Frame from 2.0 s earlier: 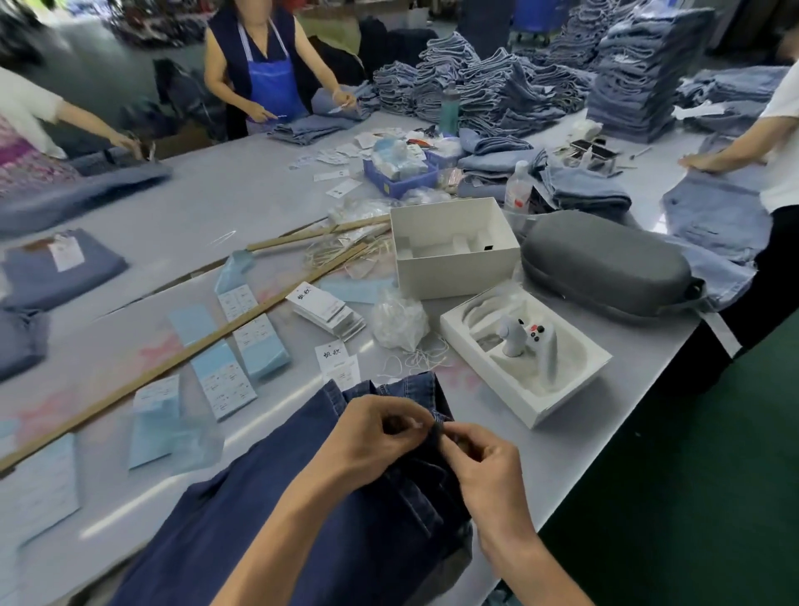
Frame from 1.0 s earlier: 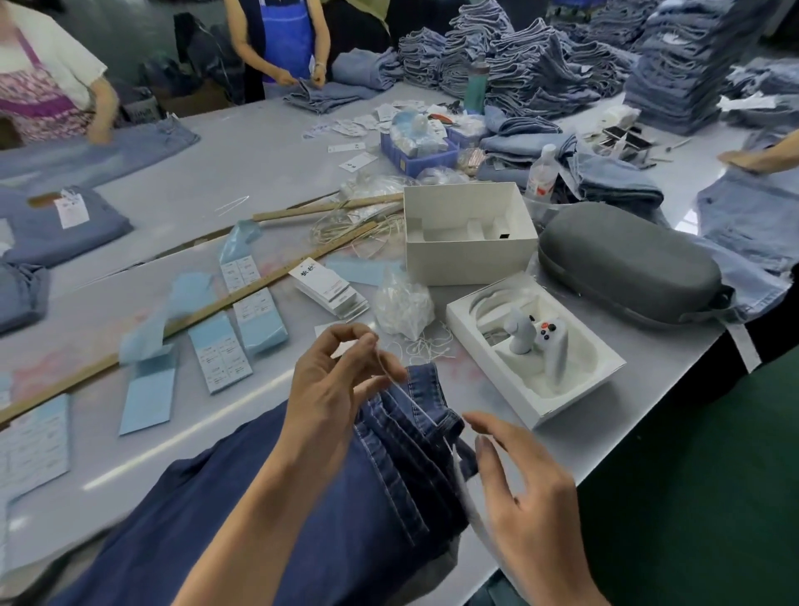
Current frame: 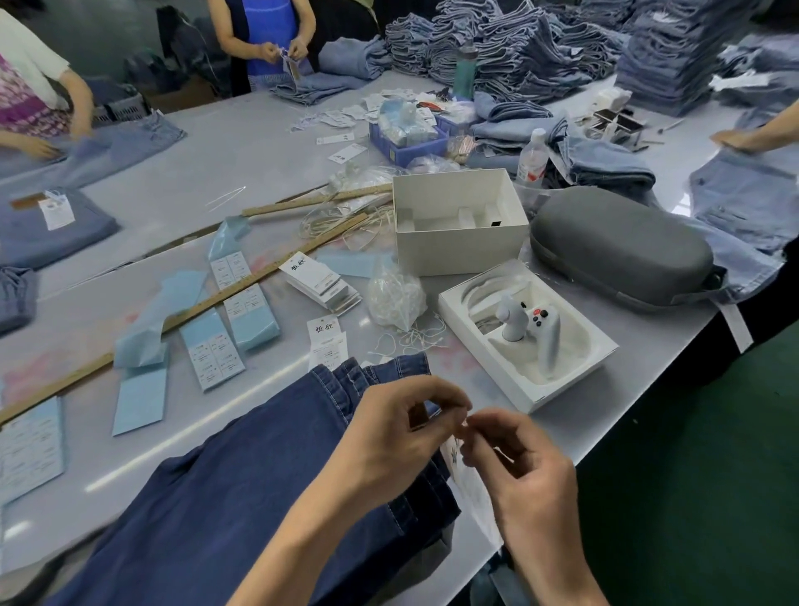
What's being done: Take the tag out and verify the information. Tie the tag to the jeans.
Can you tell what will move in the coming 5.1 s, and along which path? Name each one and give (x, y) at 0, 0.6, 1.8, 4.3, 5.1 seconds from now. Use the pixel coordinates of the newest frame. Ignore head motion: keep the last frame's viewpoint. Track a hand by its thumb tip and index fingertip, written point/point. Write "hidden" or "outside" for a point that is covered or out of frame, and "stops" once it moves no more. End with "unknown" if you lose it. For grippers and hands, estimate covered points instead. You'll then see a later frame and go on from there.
white hang tag with string: (472, 487) (459, 450) (468, 463) hidden hidden
left hand: (459, 411)/(468, 408) (448, 421)/(453, 400) (452, 428)/(452, 399) outside outside
right hand: (466, 441)/(470, 422) (474, 422)/(468, 403) (463, 428)/(463, 410) (104, 544)/(103, 531) outside

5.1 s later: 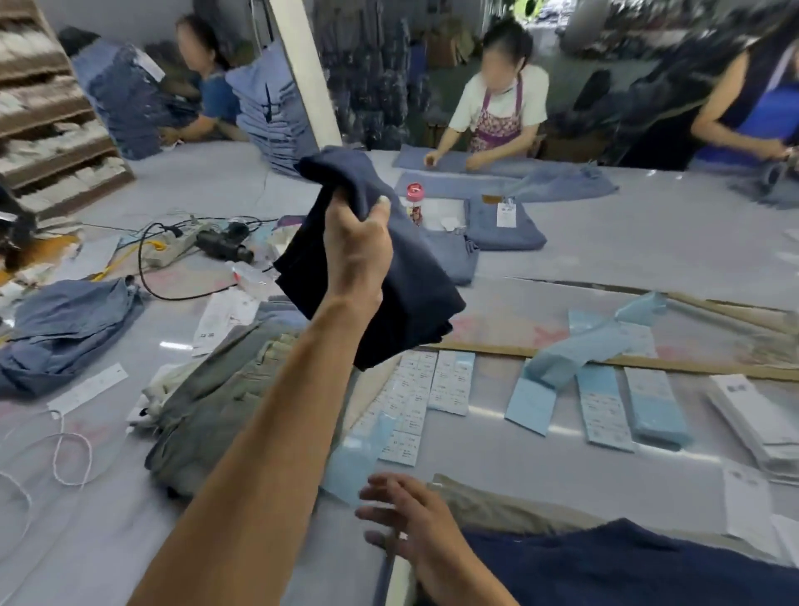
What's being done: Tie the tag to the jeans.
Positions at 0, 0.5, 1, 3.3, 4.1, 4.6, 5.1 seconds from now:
dark jeans with white stitching: (372, 265) (508, 446) outside outside outside outside outside

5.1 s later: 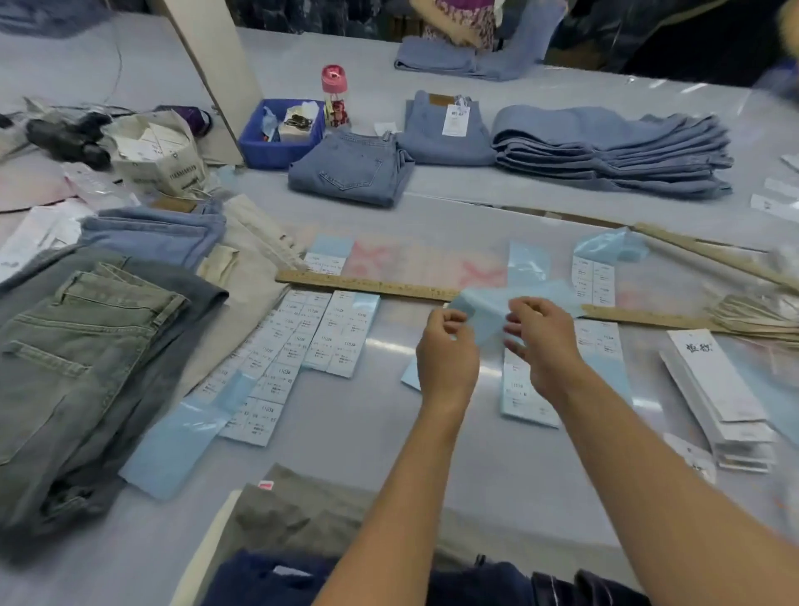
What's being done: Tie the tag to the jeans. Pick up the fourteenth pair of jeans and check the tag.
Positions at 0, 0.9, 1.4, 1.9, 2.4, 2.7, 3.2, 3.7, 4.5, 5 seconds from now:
blue label strip with loose backing: (456, 344) (437, 362) (439, 363) (431, 385) (432, 388) (432, 368) (420, 359) (419, 337) (409, 346) (409, 346)
left hand: (460, 323)/(468, 317) (381, 314)/(378, 307) (418, 316)/(430, 365) (424, 327)/(423, 360) (426, 355)/(421, 387) (437, 368)/(442, 380) (431, 372)/(432, 367) (450, 349)/(449, 355) (539, 387)/(549, 339) (540, 388)/(539, 331)
right hand: (490, 283)/(485, 282) (445, 351)/(423, 344) (459, 359)/(447, 358) (417, 388)/(427, 390) (442, 368)/(428, 370) (450, 346)/(454, 334) (444, 330)/(435, 318) (478, 298)/(467, 297) (541, 363)/(555, 354) (540, 357)/(543, 343)

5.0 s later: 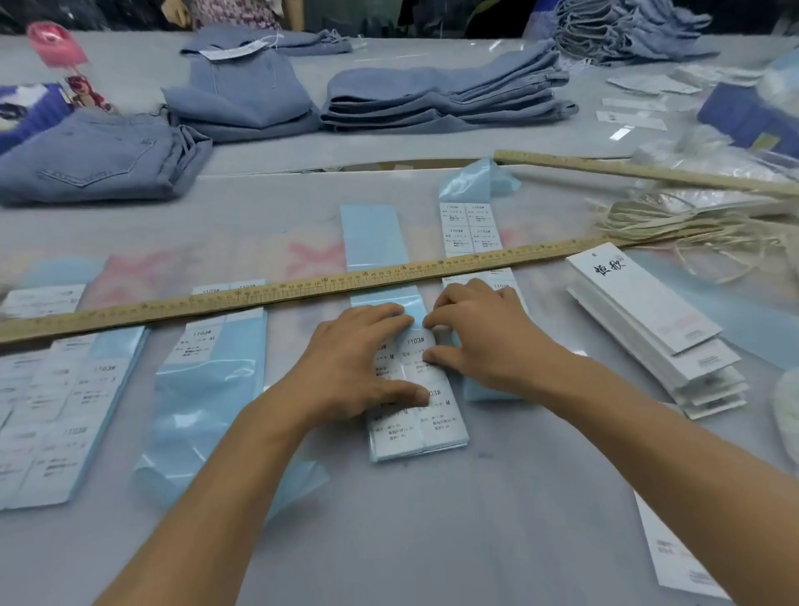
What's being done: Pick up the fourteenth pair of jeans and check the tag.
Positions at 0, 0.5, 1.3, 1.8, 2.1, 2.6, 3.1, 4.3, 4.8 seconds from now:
small white size sticker: (424, 350) (419, 351) (437, 285) (683, 175) (748, 182) (757, 186) outside (626, 342) (665, 258)
white hang tag with black calligraphy: (677, 550) (677, 550) (677, 550) (677, 550) (677, 550) outside (680, 302) (760, 373) outside
left hand: (430, 392)/(411, 308) (433, 393)/(410, 312) (431, 414)/(414, 315) (479, 291)/(469, 236) (621, 243)/(582, 229) (661, 494)/(638, 413) (574, 286)/(579, 271) (615, 313)/(625, 316) (655, 228)/(655, 230)
right hand: (419, 345)/(421, 324) (418, 340)/(417, 319) (460, 278)/(467, 278) (702, 183)/(716, 180) (769, 197)/(769, 193) (775, 196)/(777, 196) outside (629, 319)/(660, 276) (714, 242)/(672, 265)

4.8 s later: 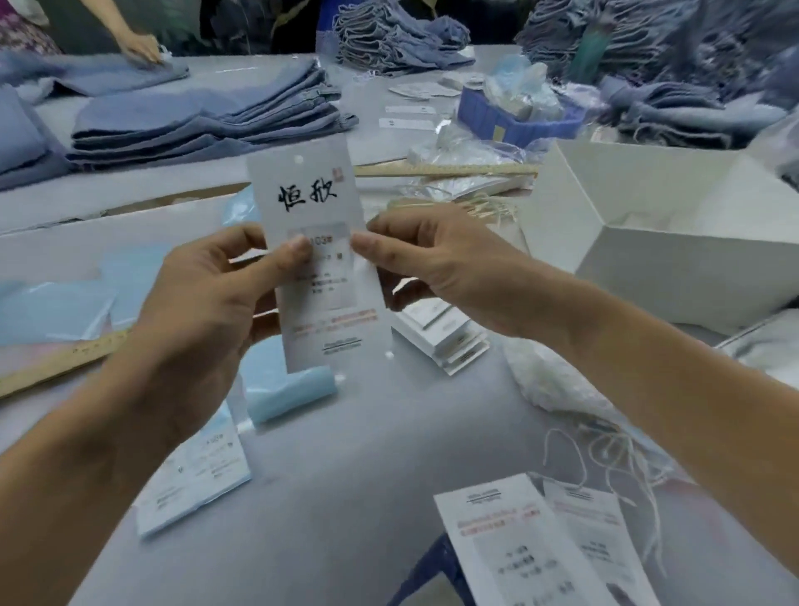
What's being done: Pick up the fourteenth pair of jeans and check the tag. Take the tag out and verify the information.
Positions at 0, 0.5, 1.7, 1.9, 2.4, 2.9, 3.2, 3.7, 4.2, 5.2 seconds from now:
small white size sticker: (325, 266) (496, 501) hidden hidden hidden hidden hidden hidden hidden hidden
white hang tag with black calligraphy: (321, 256) (497, 514) hidden hidden hidden hidden hidden hidden hidden hidden
left hand: (302, 244)/(311, 243) (528, 515)/(414, 358) outside unknown
right hand: (363, 244)/(352, 266) (595, 458)/(570, 463) (528, 424)/(522, 435) (523, 407)/(517, 417) unknown

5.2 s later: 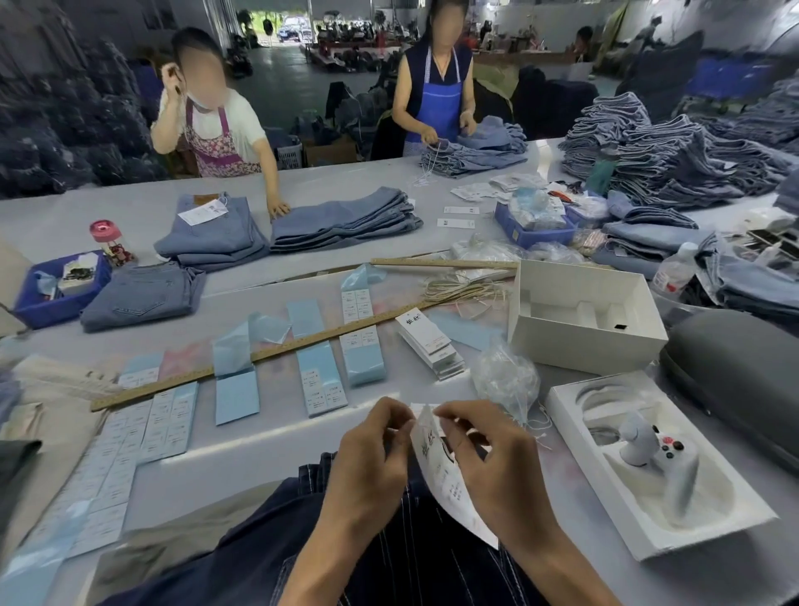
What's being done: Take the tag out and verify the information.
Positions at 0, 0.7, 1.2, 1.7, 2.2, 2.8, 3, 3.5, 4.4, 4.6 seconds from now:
white hang tag with black calligraphy: (449, 477) (486, 497) (536, 519) (582, 538) (574, 537) (567, 531) (567, 529) (563, 526) (482, 486) (484, 488)
thin white tag string: (422, 419) (476, 430) (540, 382) (446, 513) (429, 485) (433, 481) (430, 486) (433, 490) (389, 439) (403, 457)
left hand: (414, 424)/(418, 433) (468, 436)/(473, 424) (447, 482)/(449, 474) (431, 493)/(430, 484) (417, 486)/(427, 483) (423, 474)/(435, 468) (427, 484)/(432, 465) (426, 489)/(432, 481) (344, 388)/(315, 389) (370, 403)/(341, 403)
right hand: (446, 425)/(437, 416) (469, 433)/(465, 421) (553, 388)/(540, 378) (437, 522)/(444, 524) (441, 495)/(443, 504) (439, 500)/(448, 513) (436, 499)/(439, 506) (442, 504)/(444, 512) (495, 485)/(481, 464) (457, 498)/(450, 476)

